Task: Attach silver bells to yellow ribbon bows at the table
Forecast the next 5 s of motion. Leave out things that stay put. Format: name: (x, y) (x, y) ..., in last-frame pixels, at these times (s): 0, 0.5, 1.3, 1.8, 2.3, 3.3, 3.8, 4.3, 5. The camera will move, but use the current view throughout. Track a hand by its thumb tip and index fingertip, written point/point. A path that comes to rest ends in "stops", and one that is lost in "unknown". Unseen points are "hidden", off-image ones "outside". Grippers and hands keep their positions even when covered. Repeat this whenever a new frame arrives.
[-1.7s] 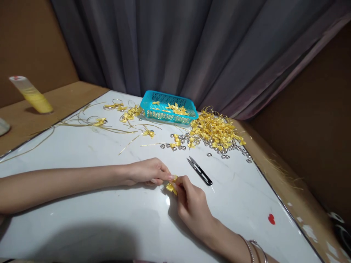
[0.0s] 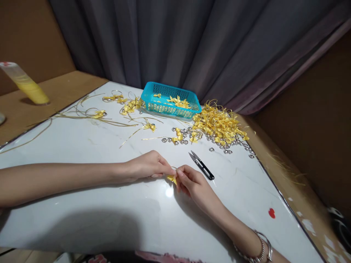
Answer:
left hand: (177, 172)/(165, 181) (174, 176)/(174, 178) (175, 178)/(174, 179) (174, 177)/(174, 179) (173, 175)/(173, 180) (172, 177)/(172, 182) (173, 178)/(173, 183) stops
right hand: (177, 171)/(178, 182) (178, 170)/(177, 181) (179, 170)/(178, 181) (178, 170)/(178, 179) (179, 169)/(178, 177) (182, 176)/(177, 180) (179, 178)/(181, 180) (178, 175)/(178, 181) (176, 173)/(177, 179)

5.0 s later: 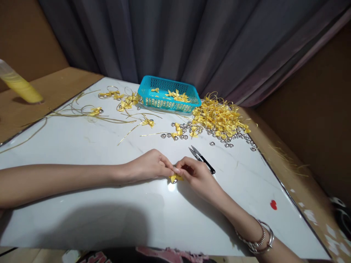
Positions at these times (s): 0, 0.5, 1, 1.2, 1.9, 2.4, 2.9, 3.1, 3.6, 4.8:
right hand: (176, 169)/(177, 174) (177, 167)/(178, 175) (179, 167)/(177, 177) (180, 168)/(177, 178) (180, 168)/(177, 177) (178, 173)/(174, 174) (177, 176)/(172, 180) (178, 175)/(174, 181) (178, 175)/(172, 178) (179, 176)/(172, 181)

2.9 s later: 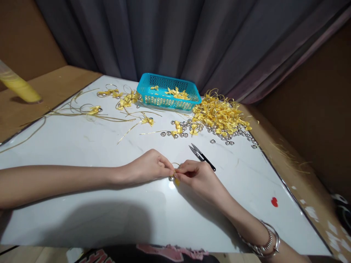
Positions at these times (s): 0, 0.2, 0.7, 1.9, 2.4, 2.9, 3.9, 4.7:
yellow ribbon bow with silver bell: (175, 178) (175, 177) (175, 178) (174, 179) (173, 182) (171, 183) (171, 189) (171, 190)
left hand: (174, 174)/(176, 178) (175, 173)/(176, 178) (175, 172)/(174, 178) (172, 175)/(172, 180) (170, 175)/(172, 182) (168, 175)/(172, 181) (170, 180)/(170, 187) (166, 181)/(169, 186)
right hand: (177, 175)/(173, 178) (179, 174)/(175, 180) (178, 173)/(172, 177) (179, 174)/(172, 179) (179, 173)/(175, 175) (180, 180)/(178, 176) (175, 180)/(178, 183) (181, 182)/(176, 181)

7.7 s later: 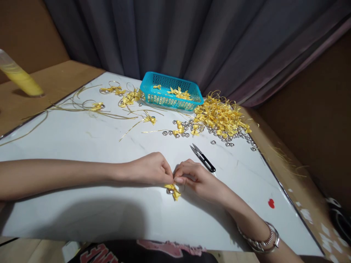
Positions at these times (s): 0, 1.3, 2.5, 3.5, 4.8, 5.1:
yellow ribbon bow with silver bell: (173, 191) (173, 191) (170, 187) (169, 188) (168, 183) (171, 169)
left hand: (170, 182)/(170, 189) (169, 182)/(170, 187) (167, 183)/(167, 193) (168, 181)/(167, 188) (171, 196)/(169, 176) (183, 179)/(178, 181)
right hand: (175, 178)/(175, 186) (178, 179)/(177, 183) (178, 182)/(175, 191) (179, 182)/(176, 190) (166, 186)/(172, 188) (173, 166)/(175, 175)

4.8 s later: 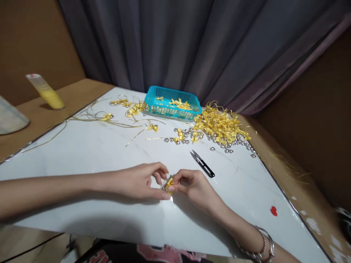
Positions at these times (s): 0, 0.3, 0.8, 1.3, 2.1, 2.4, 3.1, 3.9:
yellow ribbon bow with silver bell: (168, 184) (170, 171) (169, 171) (170, 172) (172, 172) (171, 172) (168, 173) (179, 169)
left hand: (170, 195)/(170, 178) (181, 180)/(177, 183) (175, 180)/(171, 173) (176, 186)/(168, 177) (171, 174)/(172, 173) (171, 175)/(170, 174) (168, 173)/(171, 178) (169, 171)/(169, 169)
right hand: (167, 187)/(171, 189) (172, 168)/(174, 177) (188, 163)/(183, 161) (179, 170)/(174, 176) (180, 167)/(174, 172) (182, 167)/(175, 173) (183, 171)/(175, 175) (187, 165)/(178, 171)

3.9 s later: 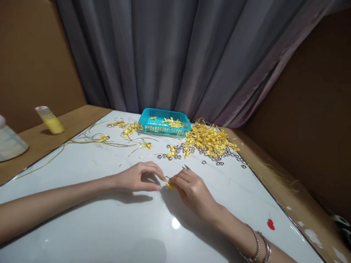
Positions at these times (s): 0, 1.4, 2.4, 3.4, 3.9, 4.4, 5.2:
left hand: (160, 187)/(161, 185) (164, 181)/(163, 184) (171, 188)/(167, 189) (166, 187)/(172, 187) (169, 186)/(170, 188) (168, 178)/(171, 179) (168, 180)/(169, 184)
right hand: (177, 180)/(169, 187) (179, 181)/(171, 177) (170, 180)/(173, 173) (177, 182)/(179, 179) (180, 192)/(178, 191) (189, 196)/(183, 185) (173, 185)/(177, 183)

